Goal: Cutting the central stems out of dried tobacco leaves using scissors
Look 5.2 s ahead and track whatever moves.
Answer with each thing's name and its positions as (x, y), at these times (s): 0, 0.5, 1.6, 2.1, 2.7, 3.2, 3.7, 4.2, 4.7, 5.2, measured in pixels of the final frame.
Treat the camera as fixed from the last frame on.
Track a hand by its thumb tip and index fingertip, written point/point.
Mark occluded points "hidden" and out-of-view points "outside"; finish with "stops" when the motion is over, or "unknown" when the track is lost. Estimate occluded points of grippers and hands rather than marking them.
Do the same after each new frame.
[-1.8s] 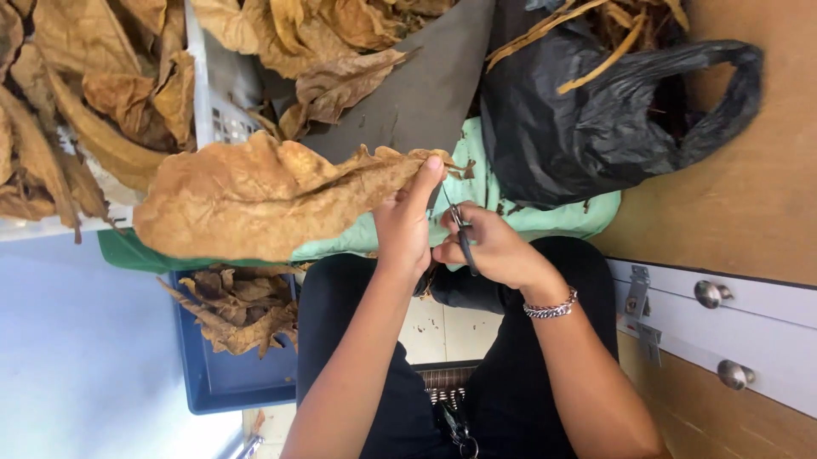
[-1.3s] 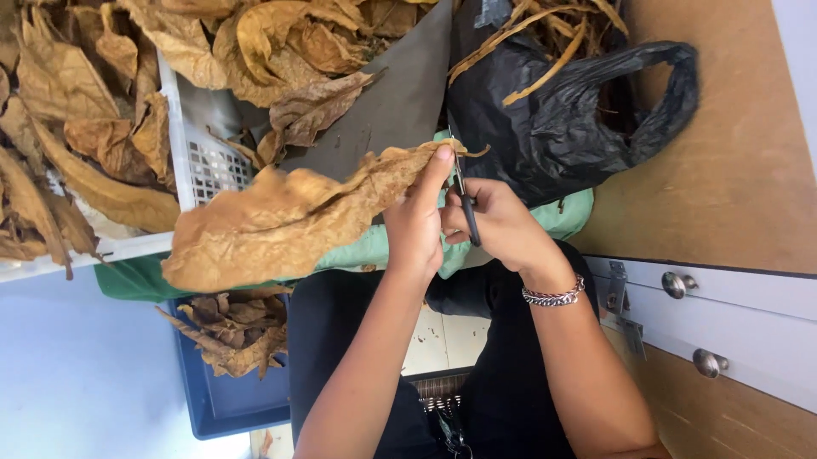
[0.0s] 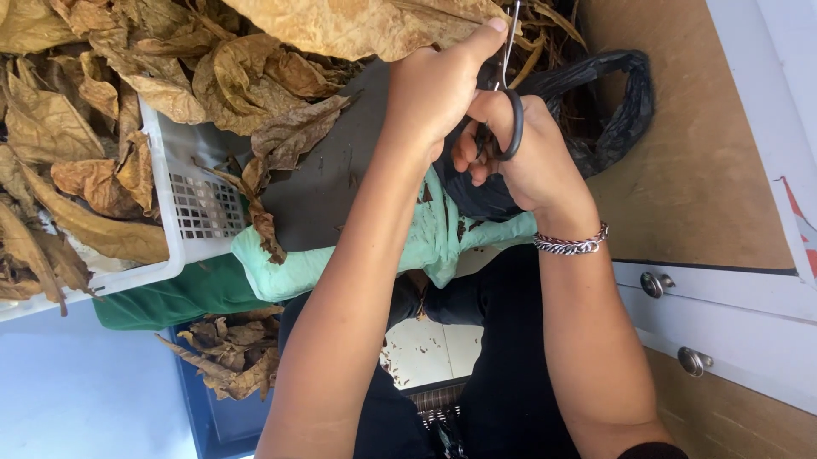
large dried tobacco leaf: (364, 22) (314, 28) (389, 139) (402, 133) (374, 121) (280, 143) (296, 153) (332, 139) (319, 148) (357, 137)
black-handled scissors: (503, 87) (511, 101) (452, 221) (456, 214) (417, 285) (416, 269) (409, 262) (422, 267) (418, 262) (420, 259)
left hand: (501, 28)/(439, 85) (468, 56)/(465, 52) (402, 247)/(406, 264) (413, 248)/(417, 246) (385, 235)/(388, 244) (368, 223)/(378, 238) (386, 225)/(393, 239) (382, 224)/(390, 236) (392, 229)/(396, 242) (394, 231)/(395, 244)
right hand: (464, 106)/(459, 159) (462, 124)/(466, 161) (412, 227)/(421, 230) (415, 221)/(425, 223) (401, 313)/(413, 305) (396, 295)/(414, 291) (386, 283)/(405, 285) (403, 286)/(424, 292) (397, 280)/(420, 290) (401, 275)/(424, 289)

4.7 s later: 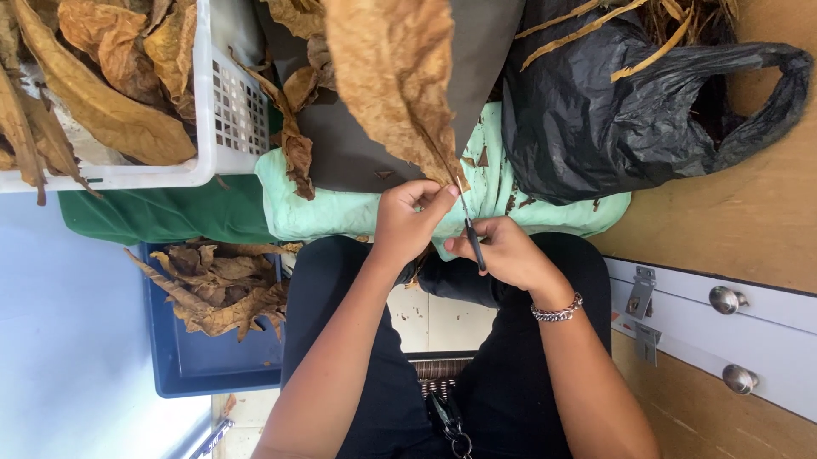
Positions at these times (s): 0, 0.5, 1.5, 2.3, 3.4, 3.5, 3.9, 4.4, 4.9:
large dried tobacco leaf: (396, 74) (439, 73) (402, 77) (408, 79) (388, 74) (398, 77) (397, 78) (421, 75) (434, 85)
left hand: (455, 187)/(452, 203) (452, 190)/(448, 204) (446, 192)/(441, 206) (447, 195)/(434, 218) (444, 189)/(435, 212) (446, 192)/(436, 214) (449, 194)/(438, 219) (459, 187)/(439, 214) (449, 192)/(435, 220)
right hand: (444, 244)/(463, 260) (449, 239)/(467, 259) (450, 245)/(479, 264) (447, 244)/(476, 269) (443, 243)/(486, 271) (440, 249)/(481, 274) stops

